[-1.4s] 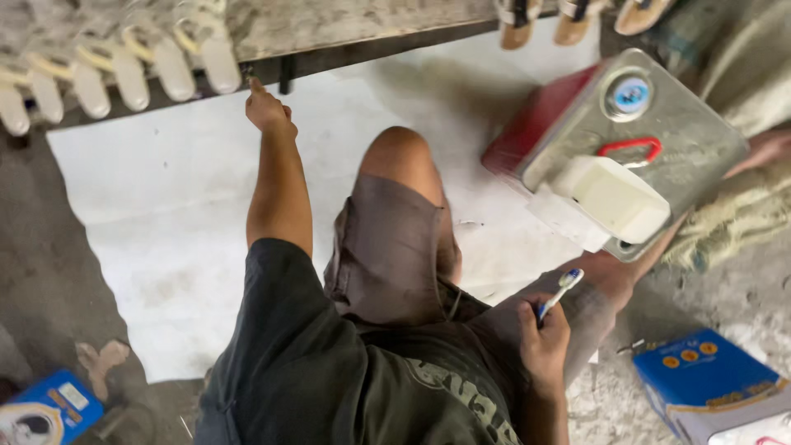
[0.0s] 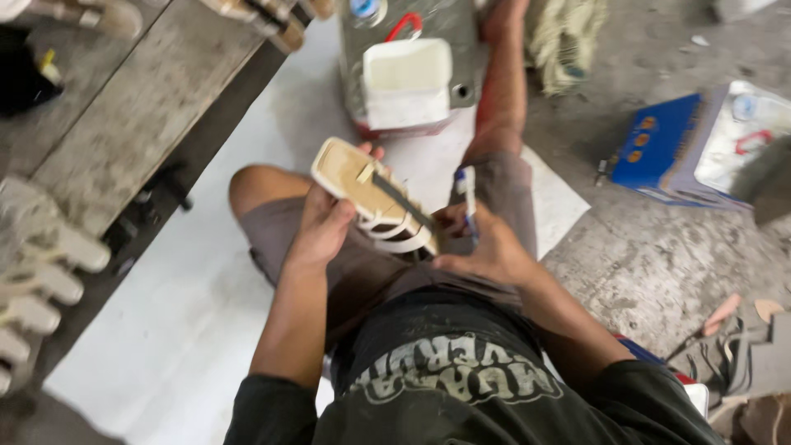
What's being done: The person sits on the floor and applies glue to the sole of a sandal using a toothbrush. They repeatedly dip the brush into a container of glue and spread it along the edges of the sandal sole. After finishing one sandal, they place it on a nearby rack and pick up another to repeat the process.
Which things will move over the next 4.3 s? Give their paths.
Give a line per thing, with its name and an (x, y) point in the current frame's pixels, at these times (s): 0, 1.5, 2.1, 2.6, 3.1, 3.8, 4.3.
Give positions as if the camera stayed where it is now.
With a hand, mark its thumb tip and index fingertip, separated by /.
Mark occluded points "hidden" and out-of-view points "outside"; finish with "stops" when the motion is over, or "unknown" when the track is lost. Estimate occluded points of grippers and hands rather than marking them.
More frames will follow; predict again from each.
white and blue toothbrush: (468, 201) (437, 212) (438, 219) (442, 235) (443, 239) (438, 252) (436, 76)
white strappy sandal with tan underside: (377, 198) (382, 207) (380, 210) (383, 210) (384, 221) (385, 239) (395, 249)
left hand: (349, 207)/(360, 149) (432, 270)/(379, 233) (432, 277)/(374, 246) (431, 275)/(386, 239) (428, 278)/(374, 230) (424, 289)/(362, 208) (334, 192)/(392, 192)
right hand: (439, 265)/(448, 218) (447, 216)/(444, 206) (454, 222)/(450, 211) (451, 237)/(445, 227) (450, 243)/(451, 233) (445, 248)/(444, 241) (451, 82)/(449, 74)

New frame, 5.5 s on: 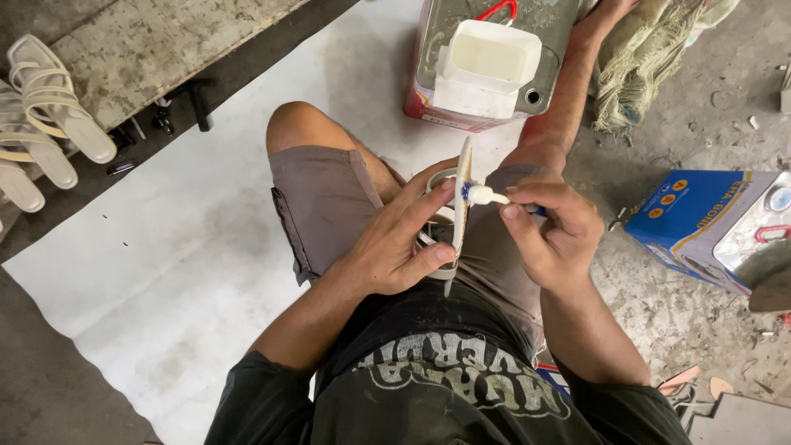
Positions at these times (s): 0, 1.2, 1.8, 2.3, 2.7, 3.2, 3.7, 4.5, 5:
white and blue toothbrush: (504, 200) (500, 214) (503, 210) (513, 198) (490, 203) (534, 64) (551, 107) (490, 215) (500, 232)
white strappy sandal with tan underside: (457, 216) (436, 238) (436, 238) (442, 242) (433, 236) (432, 268) (421, 217) (436, 219) (423, 200)
left hand: (451, 251)/(448, 181) (414, 215)/(423, 141) (409, 212)/(421, 139) (418, 216)/(434, 138) (391, 199)/(424, 137) (410, 261)/(435, 189) (397, 208)/(397, 148) (428, 232)/(403, 144) (424, 220)/(375, 139)
right hand: (510, 203)/(518, 195) (506, 211)/(513, 202) (516, 206)/(523, 200) (527, 195)/(537, 192) (501, 202)/(510, 197) (550, 72)/(547, 66) (562, 118)/(566, 110) (497, 215)/(501, 205) (508, 229)/(513, 222)

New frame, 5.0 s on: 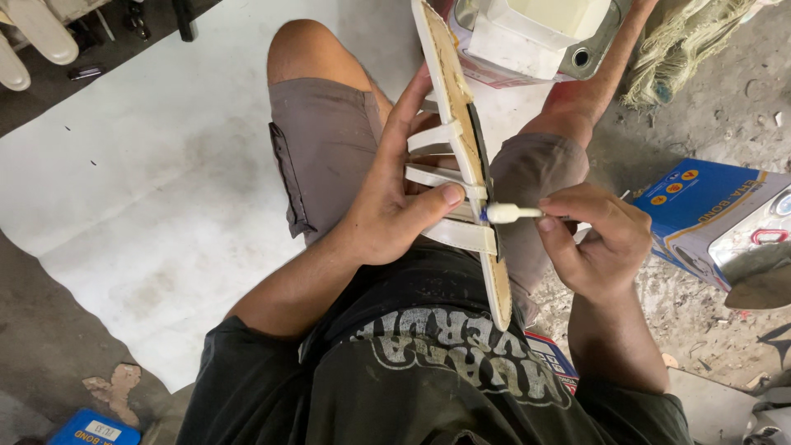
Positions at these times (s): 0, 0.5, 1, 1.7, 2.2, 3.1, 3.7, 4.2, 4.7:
white and blue toothbrush: (534, 213) (541, 180) (533, 149) (569, 187) (536, 181) (523, 214) (535, 206) (539, 230) (591, 194)
white strappy sandal with tan underside: (462, 167) (478, 185) (467, 193) (466, 95) (482, 105) (457, 103) (456, 96) (459, 94) (500, 124)
left hand: (461, 192)/(416, 83) (466, 219)/(438, 102) (446, 212)/(453, 98) (435, 179)/(483, 132) (466, 206)/(471, 177) (448, 185)/(464, 164) (458, 180)/(462, 160) (445, 160)/(467, 138) (492, 182)/(490, 139)
right hand: (543, 211)/(552, 204) (548, 186)/(557, 178) (543, 170)/(552, 155) (501, 210)/(502, 185) (541, 182)/(555, 177) (537, 208)/(545, 201) (550, 207)/(558, 196) (547, 229)/(560, 217) (554, 157)/(577, 159)

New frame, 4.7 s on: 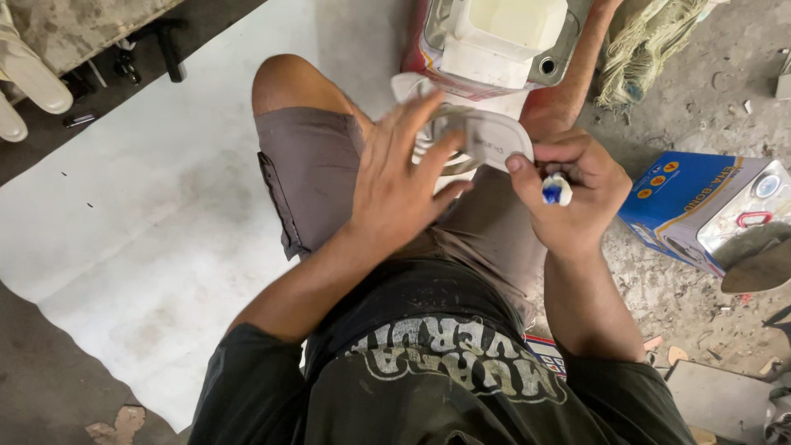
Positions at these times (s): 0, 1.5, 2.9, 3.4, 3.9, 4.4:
white and blue toothbrush: (555, 189) (568, 57) (509, 189) (525, 144) (524, 160) (525, 166)
white strappy sandal with tan underside: (462, 131) (425, 140) (456, 150) (474, 186) (464, 195) (459, 191)
left hand: (462, 186)/(452, 146) (432, 181)/(414, 144) (460, 196)/(450, 125) (463, 194)/(471, 111) (456, 177)/(462, 91) (449, 171)/(457, 87)
right hand: (516, 158)/(539, 157) (583, 71)/(578, 58) (517, 194)/(522, 182) (531, 155)/(539, 142) (530, 164)/(539, 156) (537, 169)/(544, 161)

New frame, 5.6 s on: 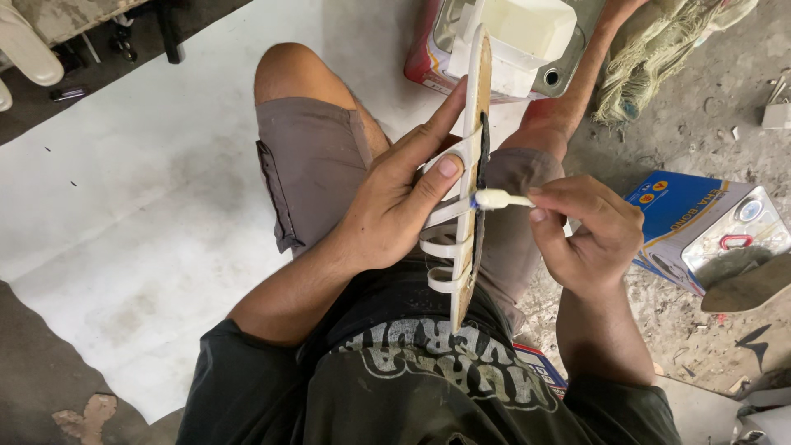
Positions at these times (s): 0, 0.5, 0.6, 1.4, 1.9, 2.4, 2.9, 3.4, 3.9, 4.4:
white and blue toothbrush: (522, 201) (513, 224) (517, 223) (565, 22) (506, 215) (505, 219) (506, 224) (504, 208) (614, 94) (729, 74)
white strappy sandal with tan underside: (467, 183) (459, 166) (458, 167) (442, 198) (446, 160) (447, 165) (447, 164) (456, 162) (492, 166) (535, 141)
left hand: (455, 162)/(454, 95) (451, 154)/(451, 80) (454, 153)/(450, 80) (392, 163)/(443, 150) (441, 219)/(412, 97) (448, 218)/(418, 99) (448, 208)/(420, 99) (446, 208)/(424, 101) (485, 224)/(429, 114) (471, 251)/(465, 217)
right hand: (538, 202)/(542, 195) (526, 218)/(532, 213) (531, 216)/(536, 211) (585, 37)/(581, 29) (516, 221)/(516, 208) (519, 220)/(521, 210) (518, 223)/(521, 212) (524, 213)/(525, 202) (589, 145)/(551, 115) (597, 140)/(633, 136)

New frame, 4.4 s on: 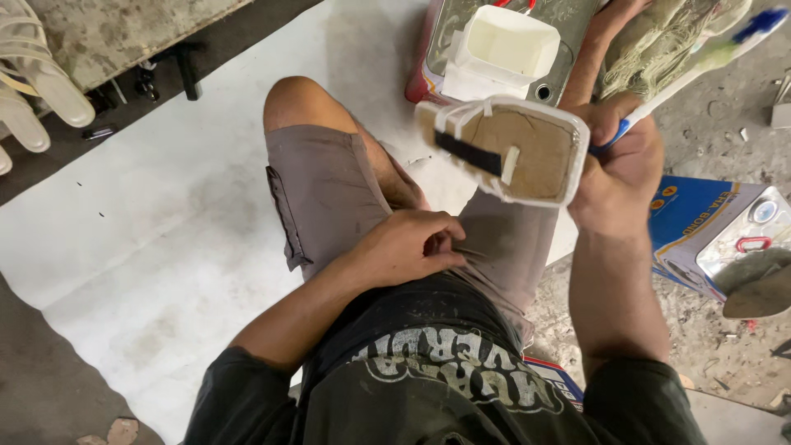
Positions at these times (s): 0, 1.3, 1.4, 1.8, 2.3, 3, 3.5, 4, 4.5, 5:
white and blue toothbrush: (680, 79) (518, 205) (522, 199) (522, 194) (531, 185) (484, 185) (576, 187) (554, 175) (535, 179) (514, 183)
white strappy sandal with tan underside: (504, 148) outside outside outside outside stops
white strappy sandal with tan underside: (42, 70) (42, 70) (42, 70) (42, 70) (42, 70) (277, 76) (492, 120) (452, 167) (430, 178) (448, 153)
left hand: (462, 259)/(455, 227) outside outside outside (99, 61)/(131, 76) (276, 151)/(275, 143) (438, 151)/(450, 137) (432, 158)/(441, 113) (453, 210)/(426, 148) (471, 237)/(442, 167)
right hand: (568, 146)/(601, 141) (478, 221)/(492, 218) (480, 213)/(495, 211) (480, 209)/(495, 205) (495, 197)/(506, 194) (448, 198)/(466, 194) (497, 221)/(537, 197) (516, 207)/(530, 177) (554, 70)/(553, 56) (525, 196)/(527, 179)

